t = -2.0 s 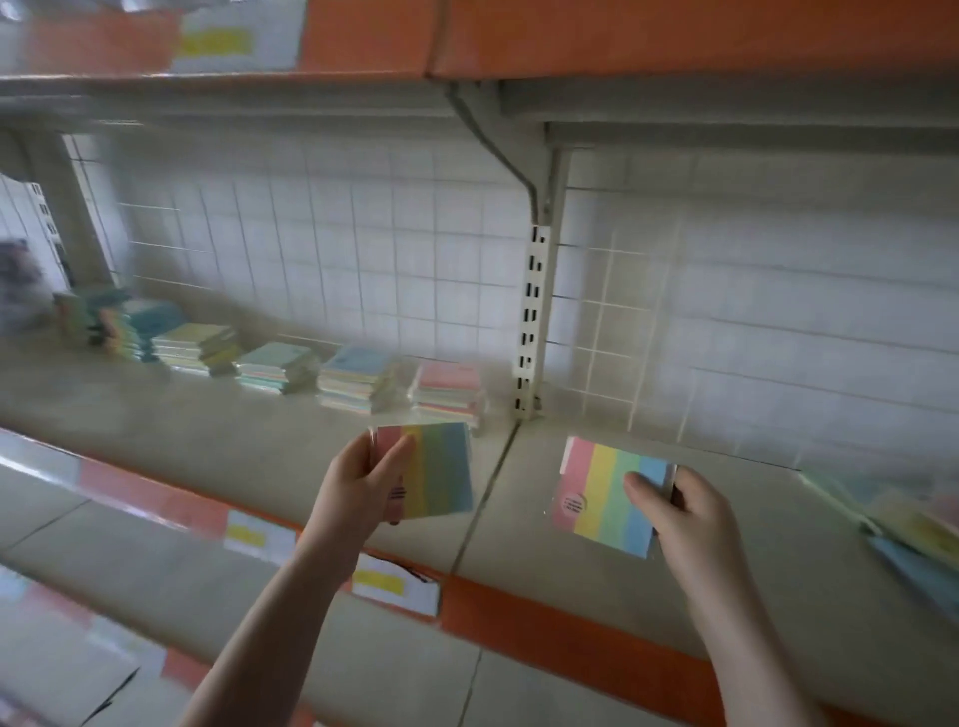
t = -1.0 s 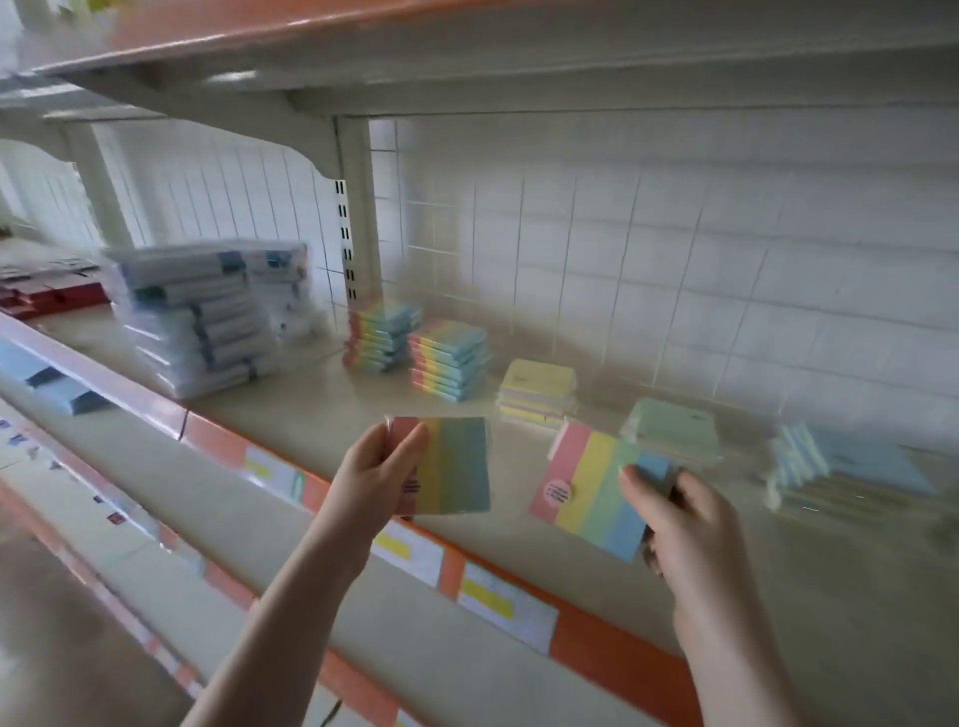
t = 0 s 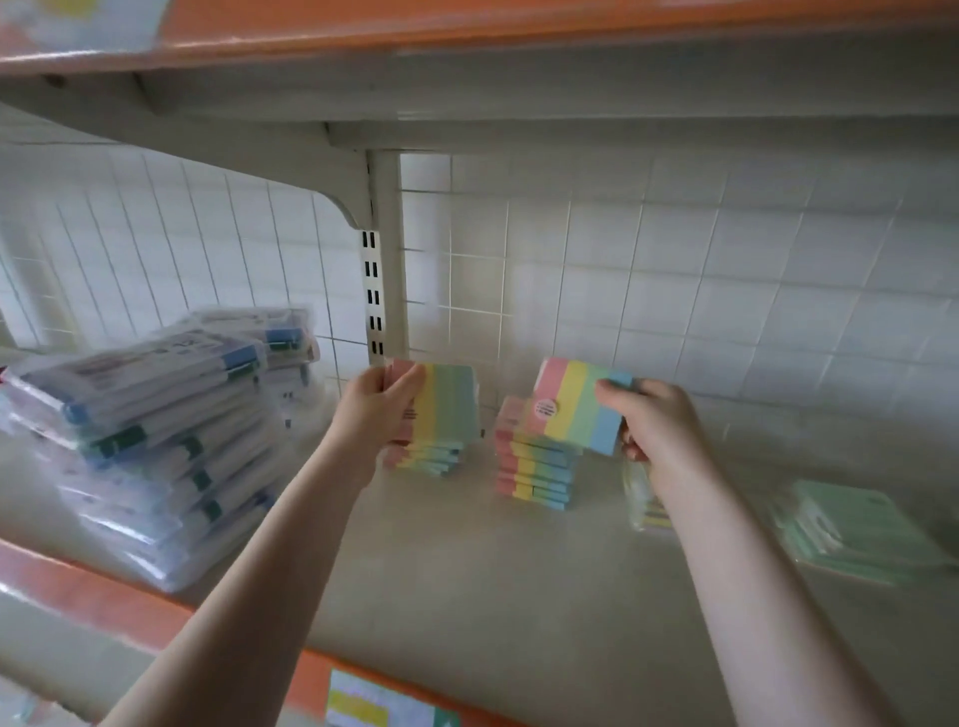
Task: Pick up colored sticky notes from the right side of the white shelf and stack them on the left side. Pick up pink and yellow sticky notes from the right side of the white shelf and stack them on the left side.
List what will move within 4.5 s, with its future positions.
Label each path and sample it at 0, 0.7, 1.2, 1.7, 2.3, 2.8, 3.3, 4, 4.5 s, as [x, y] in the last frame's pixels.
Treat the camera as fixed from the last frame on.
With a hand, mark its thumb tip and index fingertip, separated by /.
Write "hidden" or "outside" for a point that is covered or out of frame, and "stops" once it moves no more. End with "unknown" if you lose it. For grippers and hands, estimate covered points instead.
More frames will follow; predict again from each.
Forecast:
rainbow striped sticky note pack: [432, 402] [443, 385] [452, 392] stops
rainbow striped sticky note pack: [577, 405] [539, 413] stops
left hand: [421, 365]/[423, 378] [426, 355]/[417, 369] [439, 363]/[418, 358] [474, 390]/[456, 377] [658, 568]/[625, 519] outside outside unknown
right hand: [593, 385]/[600, 399] [551, 403]/[567, 411] [559, 393]/[587, 388] [665, 454]/[689, 437] [951, 698]/outside outside unknown

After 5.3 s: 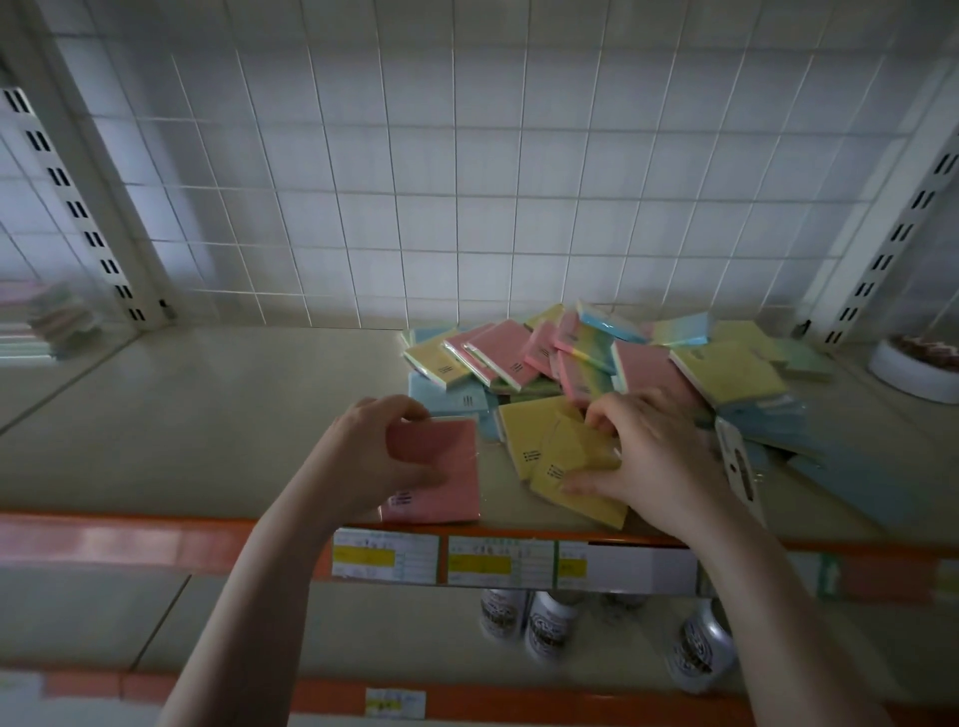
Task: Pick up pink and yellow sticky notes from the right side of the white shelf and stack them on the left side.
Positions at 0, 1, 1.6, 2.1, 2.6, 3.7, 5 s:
pink sticky note pack: [430, 471] [387, 452] [350, 438] [56, 455] outside [4, 279] [2, 286]
yellow sticky note pack: [578, 471] [561, 456] [522, 432] [312, 411] [72, 387] [103, 321] outside
left hand: [442, 478]/[430, 421] [375, 444]/[375, 427] [332, 415]/[331, 426] [41, 427]/[48, 435] outside outside outside
right hand: [552, 488]/[583, 414] [567, 465]/[537, 392] [535, 415]/[539, 399] [308, 381]/[321, 395] [68, 360]/[58, 371] [73, 287]/[116, 309] outside

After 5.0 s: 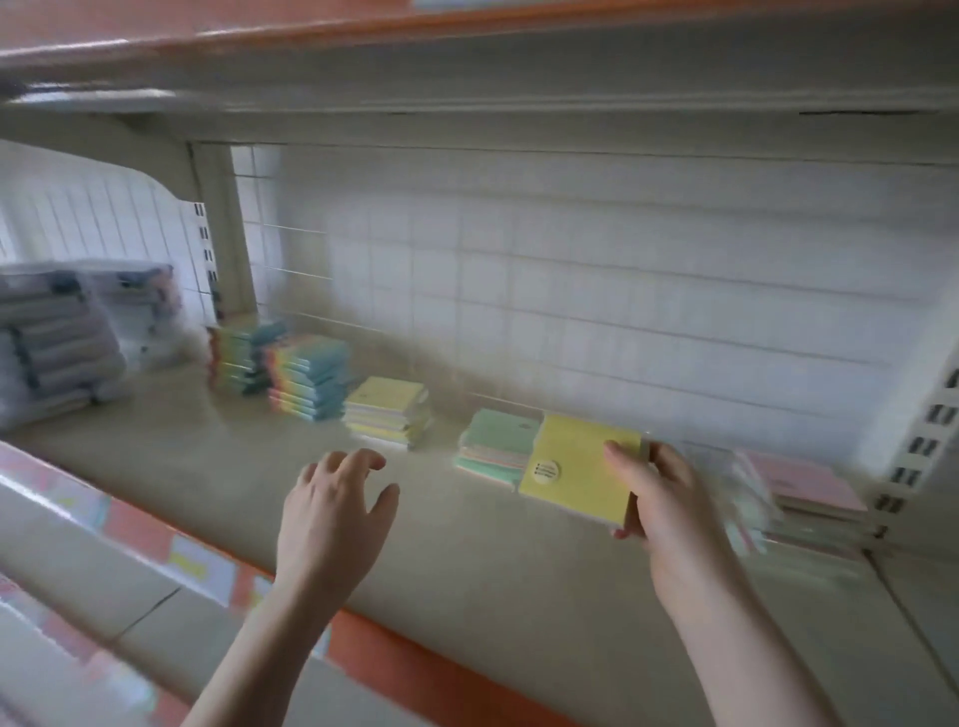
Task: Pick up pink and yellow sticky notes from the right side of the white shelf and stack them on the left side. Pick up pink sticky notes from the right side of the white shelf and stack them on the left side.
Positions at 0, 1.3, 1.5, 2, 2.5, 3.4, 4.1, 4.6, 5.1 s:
yellow sticky note pack: [581, 468] [392, 390] [383, 387] stops
left hand: [388, 486]/[376, 464] [279, 458]/[288, 448] [279, 457]/[287, 447] [393, 498]/[393, 474] [783, 682]/[751, 620] outside outside outside outside
right hand: [602, 447]/[604, 456] [402, 372]/[427, 381] [410, 368]/[430, 370] [619, 525]/[633, 512] outside outside outside outside outside

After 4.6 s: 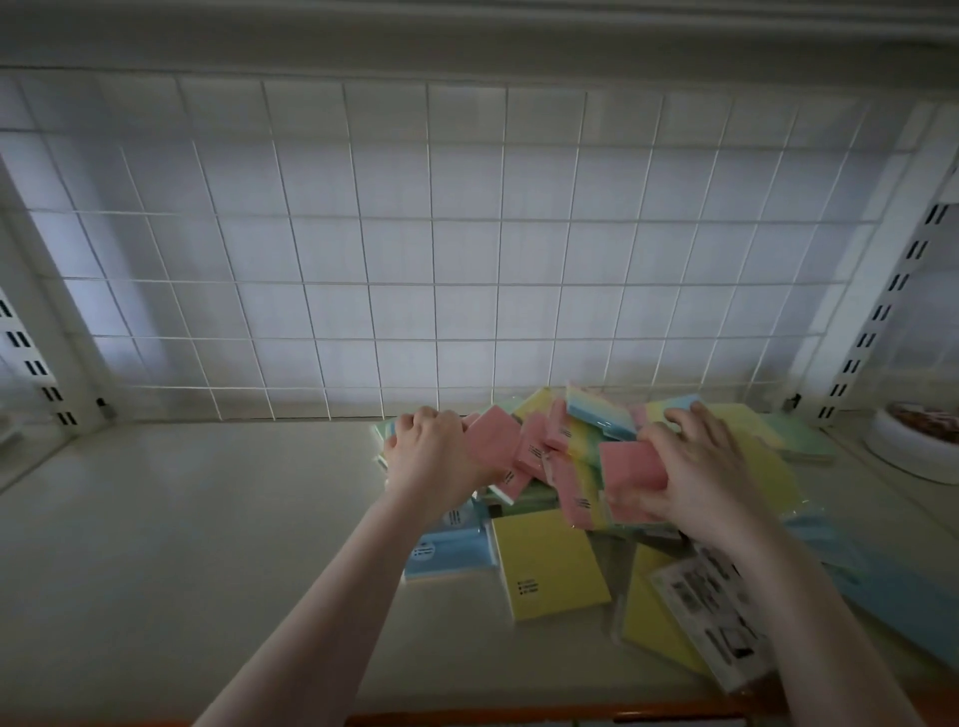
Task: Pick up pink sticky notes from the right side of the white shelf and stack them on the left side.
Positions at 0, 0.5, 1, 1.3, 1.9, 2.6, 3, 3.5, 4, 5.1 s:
pink sticky note pack: [489, 441] [449, 449] [462, 464] [460, 469] [388, 476] outside outside outside outside outside
pink sticky note pack: [637, 478] [630, 482] [649, 511] [644, 517] [607, 492] [77, 499] outside outside outside outside
left hand: [508, 463]/[459, 431] [428, 473]/[428, 423] [450, 473]/[444, 443] [436, 481]/[437, 451] [371, 489]/[371, 460] outside outside outside outside outside
right hand: [599, 491]/[631, 425] [618, 492]/[616, 373] [640, 522]/[627, 422] [636, 523]/[642, 478] [601, 478]/[604, 454] [159, 474]/[170, 441] outside/[9, 406] outside outside [19, 440]/[45, 432]

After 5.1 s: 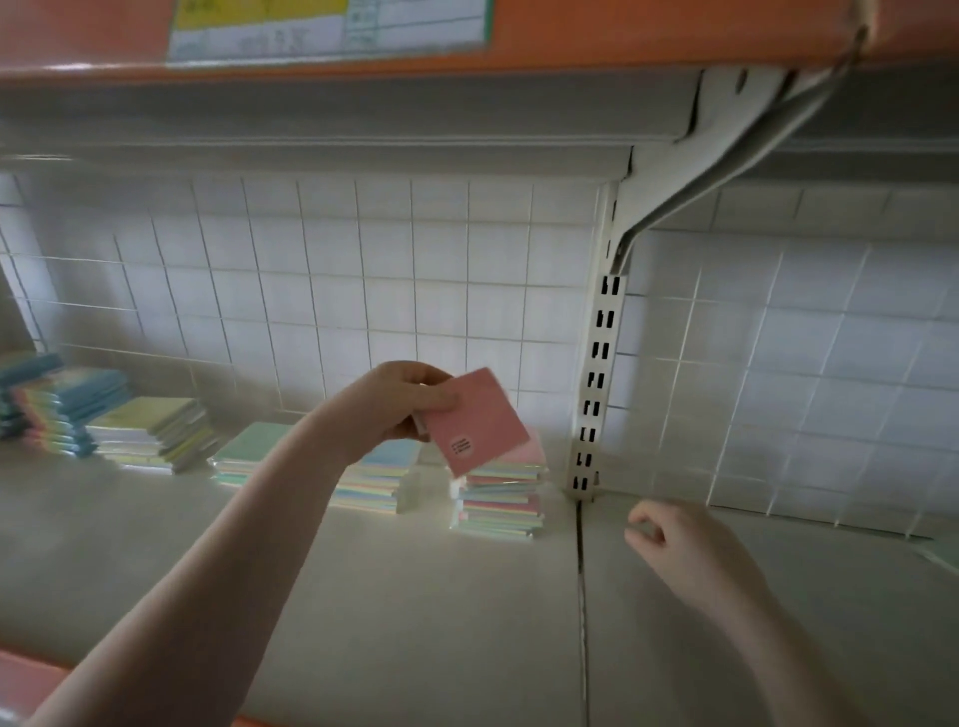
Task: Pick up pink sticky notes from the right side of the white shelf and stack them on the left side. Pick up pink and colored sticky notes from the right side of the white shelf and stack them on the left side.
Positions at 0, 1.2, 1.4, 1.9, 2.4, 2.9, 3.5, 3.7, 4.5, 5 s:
pink sticky note pack: [475, 421] [502, 435] stops
left hand: [460, 401]/[461, 396] [471, 424]/[474, 412] [483, 457]/[488, 440] [688, 533]/[684, 506] outside outside outside outside outside outside
right hand: [626, 512]/[623, 504] [669, 510]/[674, 501] [714, 525]/[719, 513] outside outside outside outside outside outside outside

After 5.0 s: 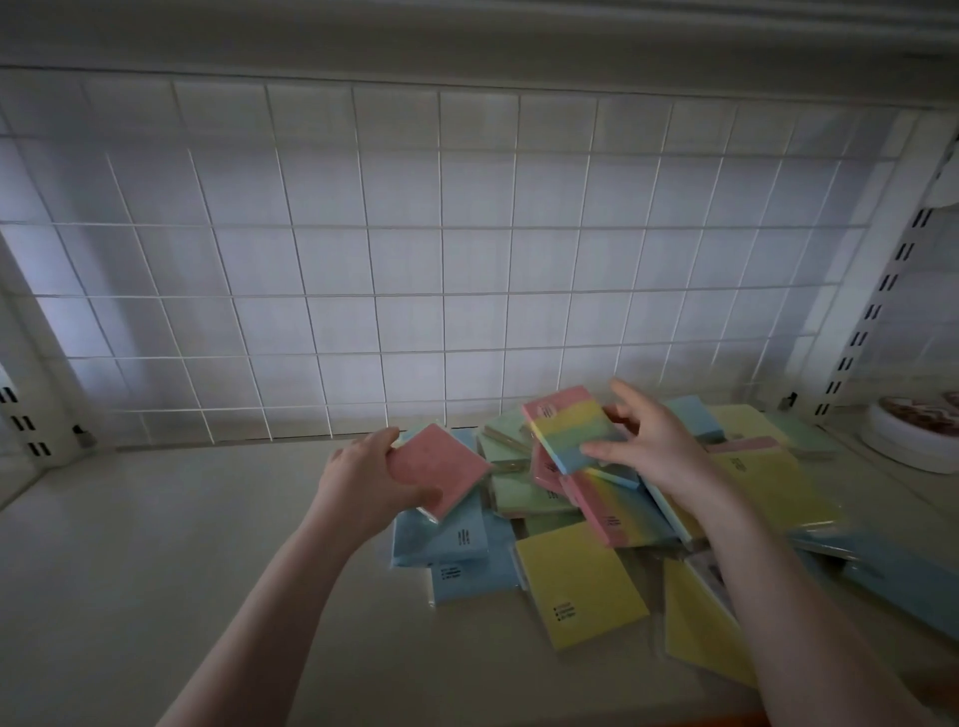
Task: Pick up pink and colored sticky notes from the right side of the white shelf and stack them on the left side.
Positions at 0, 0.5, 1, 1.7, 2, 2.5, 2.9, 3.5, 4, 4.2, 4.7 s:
pink sticky note pack: [436, 471] [420, 457] [277, 463] outside outside outside outside outside outside outside hidden
rainbow striped sticky note pack: [574, 429] [568, 421] [536, 420] [48, 524] outside [10, 509] [16, 509] outside outside outside outside
left hand: [440, 490]/[403, 439] [416, 473]/[404, 445] [266, 439]/[274, 431] outside outside outside outside outside outside outside outside
right hand: [579, 444]/[609, 372] [577, 429]/[581, 416] [550, 405]/[558, 419] [8, 495]/[10, 527] outside outside outside outside outside outside outside

